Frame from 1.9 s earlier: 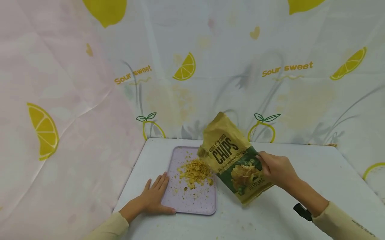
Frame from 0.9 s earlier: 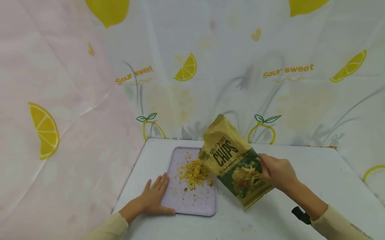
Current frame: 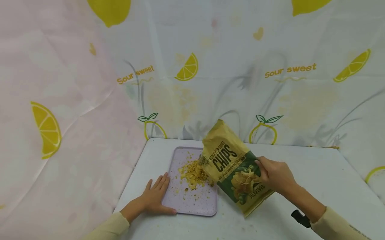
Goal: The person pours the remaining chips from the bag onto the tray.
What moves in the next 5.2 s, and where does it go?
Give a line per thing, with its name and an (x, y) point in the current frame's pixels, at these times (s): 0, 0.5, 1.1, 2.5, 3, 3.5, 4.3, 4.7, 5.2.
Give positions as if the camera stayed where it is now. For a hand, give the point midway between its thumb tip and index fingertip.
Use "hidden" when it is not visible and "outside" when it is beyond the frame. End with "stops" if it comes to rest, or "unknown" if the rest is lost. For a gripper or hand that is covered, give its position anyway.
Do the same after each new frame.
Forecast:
yellow and green chip bag: (235, 169) (236, 174) (233, 160) (234, 167) (235, 167) (234, 162) (233, 172) (234, 165) (234, 166)

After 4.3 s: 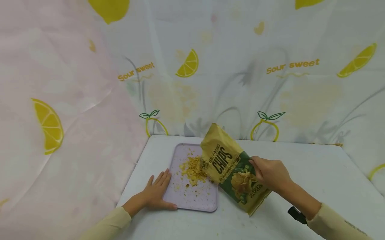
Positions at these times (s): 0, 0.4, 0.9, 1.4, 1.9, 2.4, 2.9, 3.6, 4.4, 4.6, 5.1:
yellow and green chip bag: (233, 169) (234, 162) (233, 163) (235, 168) (232, 166) (231, 161) (233, 159) (232, 155) (231, 149) (232, 167) (230, 167)

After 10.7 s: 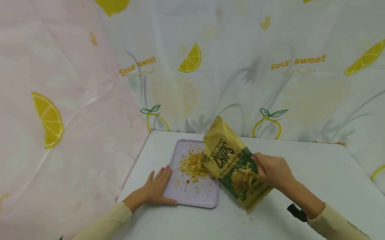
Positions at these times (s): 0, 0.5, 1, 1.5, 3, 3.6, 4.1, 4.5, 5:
yellow and green chip bag: (235, 164) (235, 164) (236, 168) (233, 164) (231, 154) (233, 150) (233, 154) (234, 165) (236, 164)

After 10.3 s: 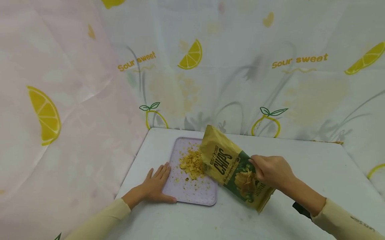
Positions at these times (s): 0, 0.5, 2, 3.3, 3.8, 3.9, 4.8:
yellow and green chip bag: (235, 168) (234, 160) (234, 158) (234, 165) (236, 165) (234, 161) (235, 154)

